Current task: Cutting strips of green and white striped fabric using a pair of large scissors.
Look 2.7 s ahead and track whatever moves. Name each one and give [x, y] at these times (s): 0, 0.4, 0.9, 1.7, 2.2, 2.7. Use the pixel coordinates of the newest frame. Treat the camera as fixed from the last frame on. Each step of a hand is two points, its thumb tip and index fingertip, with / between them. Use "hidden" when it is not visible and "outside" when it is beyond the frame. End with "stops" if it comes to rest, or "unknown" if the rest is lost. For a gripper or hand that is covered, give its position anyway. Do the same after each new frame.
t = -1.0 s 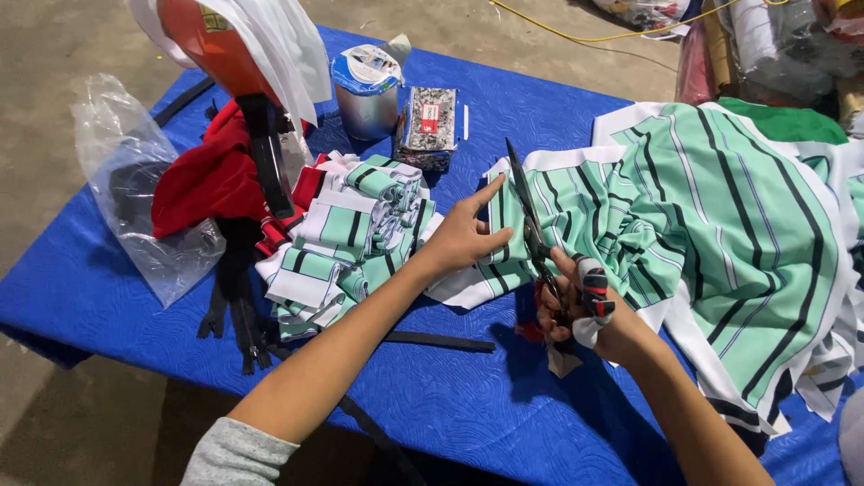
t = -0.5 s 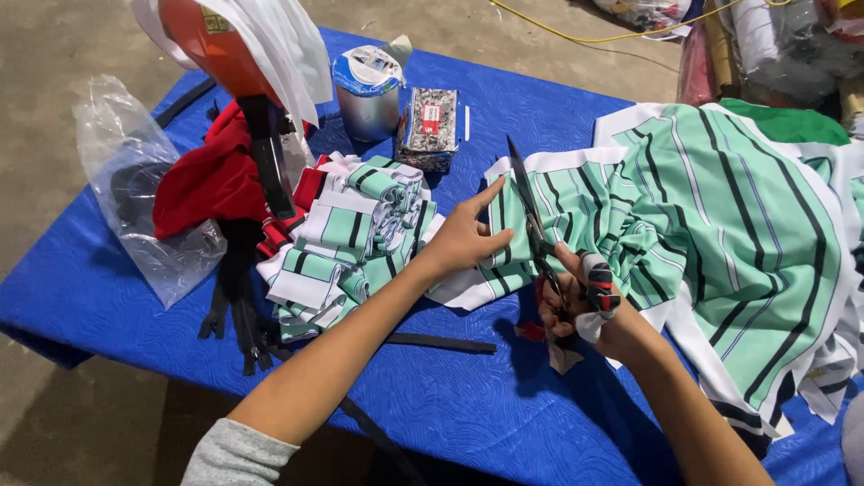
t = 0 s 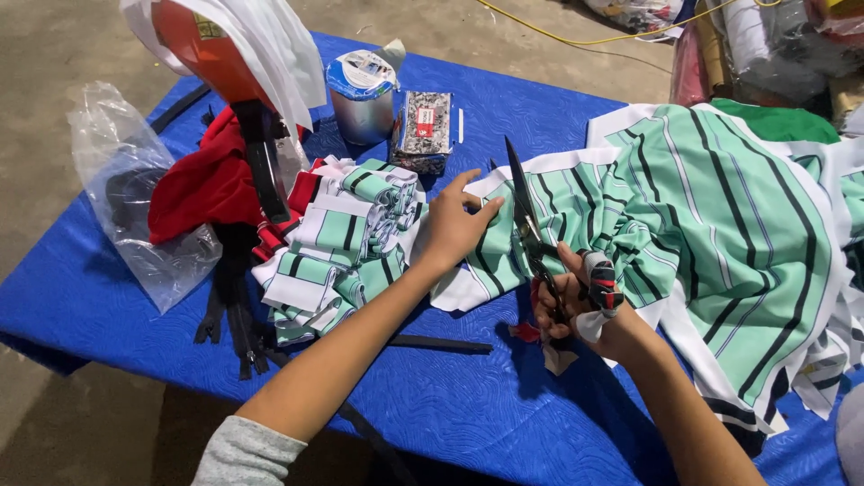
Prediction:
left hand: [502, 203]/[483, 175] [491, 207]/[502, 179] [497, 215]/[499, 178] [493, 224]/[498, 184] [494, 223]/[499, 182] [498, 221]/[501, 176]

